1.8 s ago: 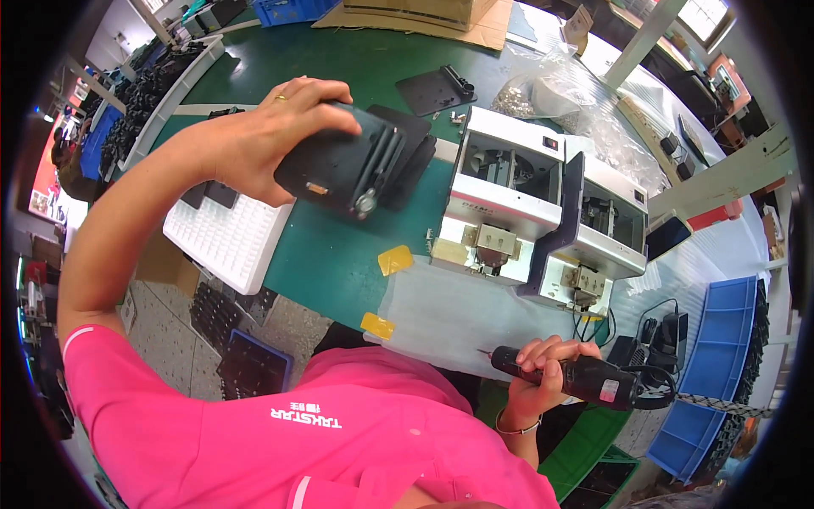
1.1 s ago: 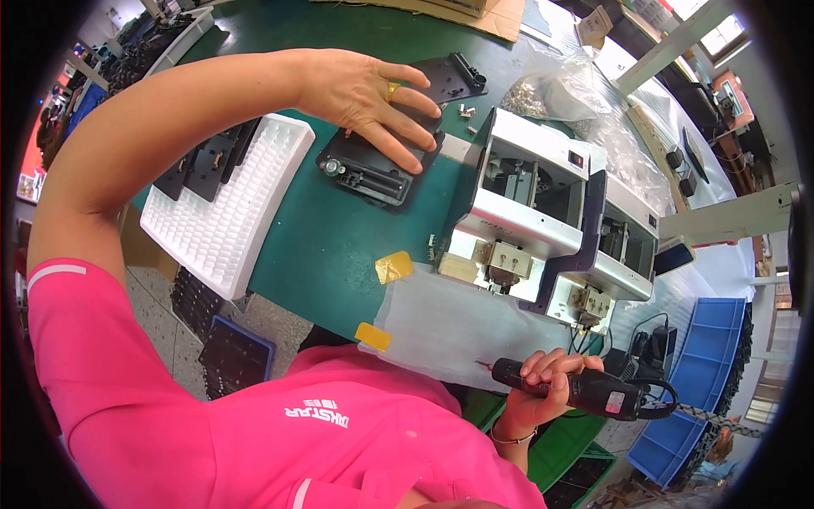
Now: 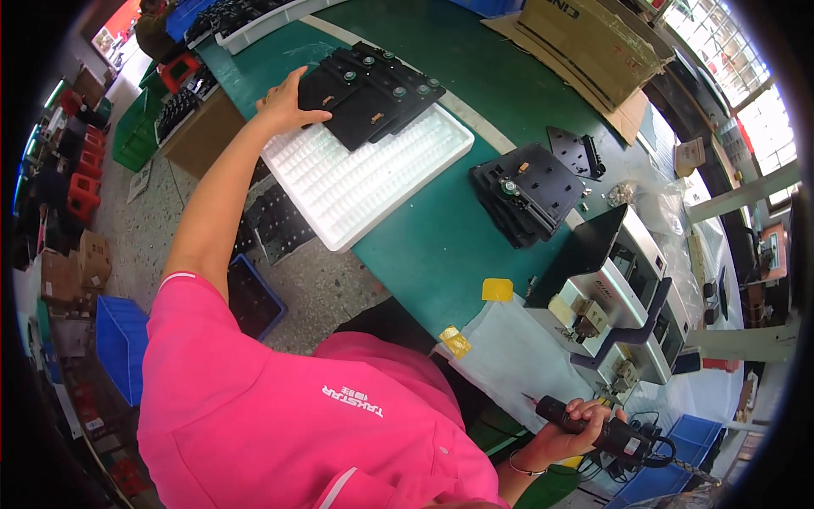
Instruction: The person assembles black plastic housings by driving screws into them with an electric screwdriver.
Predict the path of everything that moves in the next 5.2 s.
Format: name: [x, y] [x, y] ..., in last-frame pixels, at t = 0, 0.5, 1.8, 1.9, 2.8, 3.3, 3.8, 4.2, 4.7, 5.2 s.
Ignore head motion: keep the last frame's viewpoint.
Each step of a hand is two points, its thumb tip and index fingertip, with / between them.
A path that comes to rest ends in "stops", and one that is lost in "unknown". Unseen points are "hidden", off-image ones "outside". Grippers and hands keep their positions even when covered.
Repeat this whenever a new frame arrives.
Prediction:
black electric screwdriver: [600, 433] [626, 443] [641, 405] [641, 405] [633, 416] [626, 421] [621, 425] [617, 426] stops
black plastic housing: [331, 84] [308, 86] [488, 337] stops
left hand: [326, 118]/[305, 66] [297, 106]/[286, 59] [455, 362]/[480, 337] [456, 361]/[476, 340] [458, 353]/[470, 353] [458, 359]/[466, 354] [462, 358]/[467, 351] [465, 359]/[471, 350] [465, 363]/[470, 358] [467, 363]/[467, 360]
right hand: [600, 412]/[622, 406] [643, 439]/[667, 428] [668, 402]/[649, 398] [666, 402]/[648, 397] [653, 411]/[650, 401] [644, 412]/[673, 403] [637, 415]/[667, 406] [632, 414]/[662, 408] [629, 416]/[658, 407] [627, 415]/[656, 406]

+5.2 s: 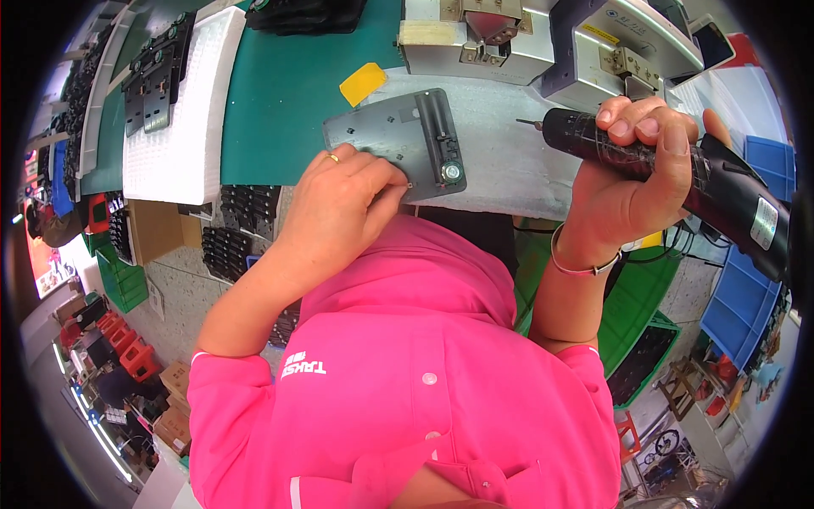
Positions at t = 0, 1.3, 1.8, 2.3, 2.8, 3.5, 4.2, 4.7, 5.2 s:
black electric screwdriver: [672, 168] [665, 183] [649, 157] [625, 154] [646, 152] [590, 105] [696, 186] [669, 169] [656, 215]
black plastic housing: [394, 145] [403, 144] [397, 129] [395, 130] [400, 132] [418, 134] [420, 140] [412, 131] [374, 135]
left hand: [396, 192]/[393, 188] [416, 207]/[410, 188] [406, 187]/[403, 169] [405, 194]/[401, 173] [412, 193]/[407, 174] [436, 191]/[419, 180] [421, 195]/[415, 174] [422, 184]/[411, 155] [402, 215]/[391, 176]
right hand: [677, 132]/[715, 104] [663, 141]/[696, 139] [617, 127]/[650, 89] [573, 131]/[610, 88] [626, 114]/[654, 85] [683, 104]/[671, 114] [719, 176]/[736, 140] [701, 150]/[711, 113] [669, 194]/[704, 144]

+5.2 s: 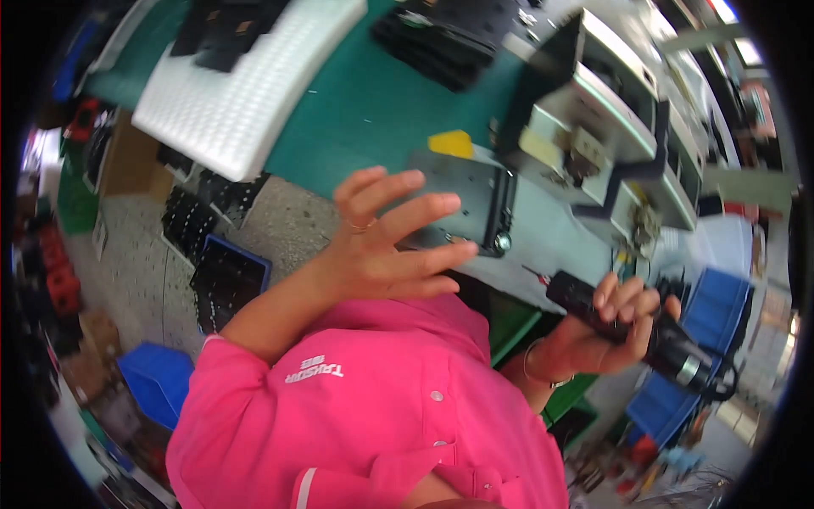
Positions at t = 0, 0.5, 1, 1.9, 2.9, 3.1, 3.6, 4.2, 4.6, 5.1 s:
black electric screwdriver: [636, 331] [678, 301] [696, 266] [707, 215] [696, 184] [700, 201] [699, 210] [659, 294] [679, 299] [687, 251]
black plastic housing: [458, 204] [473, 209] [476, 212] [479, 210] [477, 207] [483, 218] [472, 209] stops
left hand: [451, 278]/[463, 246] [445, 257]/[464, 203] [435, 266]/[471, 184] [438, 264]/[476, 175] [463, 254]/[485, 161] [470, 265]/[493, 173] [444, 265]/[472, 192] [470, 266]/[486, 246] [494, 265]/[508, 249] [402, 162]/[317, 94]
right hand: [649, 321]/[679, 296] [697, 286]/[732, 258] [713, 239]/[744, 226] [682, 162]/[720, 143] [677, 141]/[705, 134] [690, 162]/[713, 156] [702, 168]/[725, 152] [671, 275]/[712, 238] [698, 274]/[732, 265] [699, 209]/[728, 205]

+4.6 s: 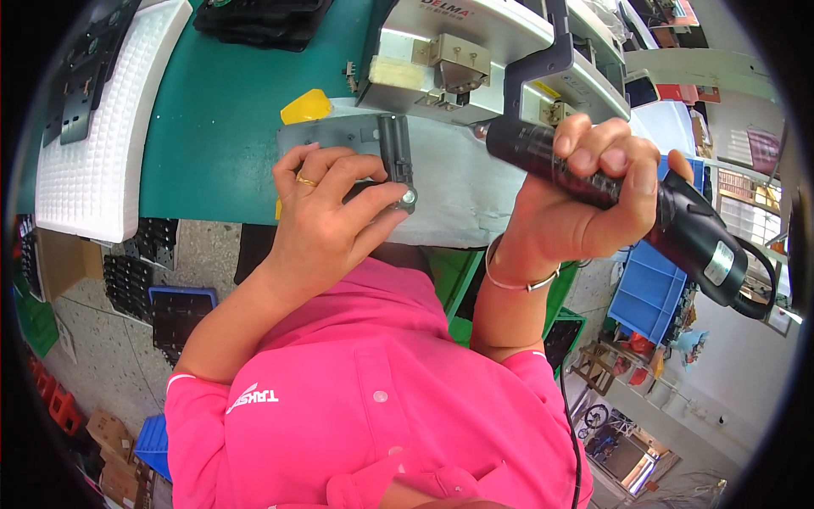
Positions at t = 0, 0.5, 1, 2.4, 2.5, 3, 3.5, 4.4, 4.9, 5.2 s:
black electric screwdriver: [630, 197] [624, 136] [638, 96] [566, 177] [561, 178] [552, 196] [640, 152] [625, 168] [567, 230] [562, 231]
black plastic housing: [348, 159] [332, 168] [332, 168] [347, 160] stops
left hand: [390, 218]/[396, 196] [226, 155]/[127, 132] [107, 165]/[91, 125] [387, 222]/[400, 205] [388, 223]/[399, 206] [386, 222]/[401, 205] [381, 222]/[396, 207] [378, 212]/[394, 198] [390, 201]/[403, 193] [388, 204]/[403, 195]
right hand: [649, 162]/[690, 143] [626, 79]/[665, 71] [604, 39]/[646, 30] [527, 144]/[570, 80] [516, 149]/[567, 82] [471, 157]/[546, 127] [650, 105]/[685, 87] [617, 133]/[657, 81] [536, 204]/[598, 158] [525, 207]/[587, 160]

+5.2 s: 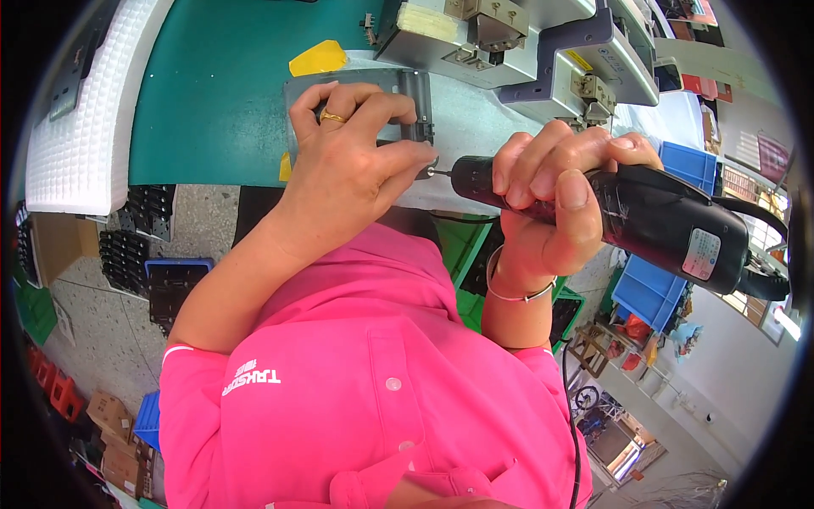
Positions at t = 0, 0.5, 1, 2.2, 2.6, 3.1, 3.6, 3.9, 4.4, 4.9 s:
black electric screwdriver: [610, 207] [593, 226] [685, 256] [705, 203] [705, 184] [617, 220] [564, 201] [559, 194] [551, 191] [636, 236]
left hand: [407, 167]/[424, 158] [408, 167]/[426, 154] [404, 170]/[416, 162] [393, 171]/[411, 161] [352, 180]/[359, 150] [355, 186]/[356, 172] stops
right hand: [578, 178]/[635, 136] [529, 172]/[604, 148] [706, 240]/[731, 240] [694, 153]/[729, 159] [689, 138]/[727, 137] [618, 218]/[675, 150] [504, 181]/[577, 106] [512, 169]/[572, 95] [426, 139]/[495, 102] [610, 193]/[661, 170]

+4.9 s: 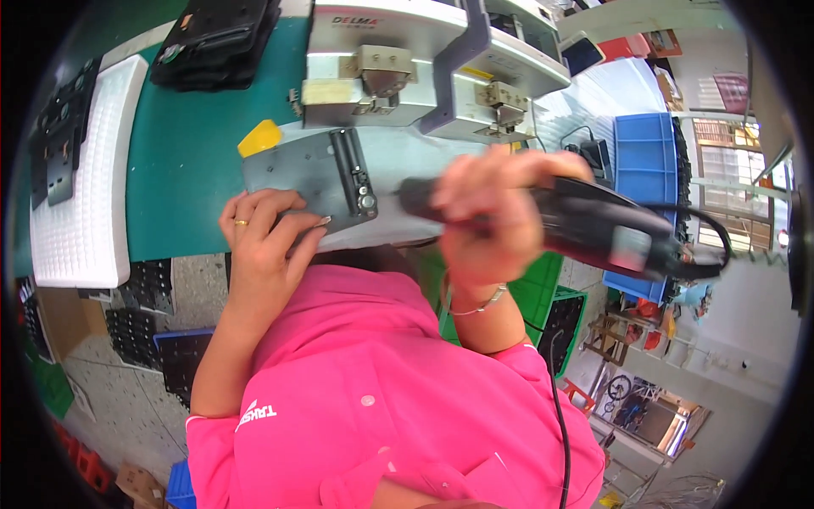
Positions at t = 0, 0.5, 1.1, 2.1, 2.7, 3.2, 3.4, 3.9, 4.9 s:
black electric screwdriver: [547, 219] [633, 179] [639, 174] [631, 161] [425, 230] [387, 238] [400, 232] [469, 247] [541, 191]
black plastic housing: [309, 182] [322, 180] [321, 181] [322, 184] [312, 179] [310, 177] [309, 174] [319, 191] [228, 7]
left hand: [314, 236]/[309, 226] [321, 235]/[317, 224] [320, 235]/[316, 225] [320, 237]/[315, 194] [325, 237]/[315, 171] [331, 236]/[318, 170] [326, 236]/[315, 164] [309, 249]/[303, 172] [172, 14]/[185, 18]
right hand: [504, 188]/[560, 147] [624, 138]/[656, 136] [616, 129]/[656, 118] [618, 126]/[646, 107] [369, 209]/[443, 135] [323, 221]/[365, 159] [322, 203]/[367, 169] [393, 234]/[448, 191] [513, 177]/[543, 144]

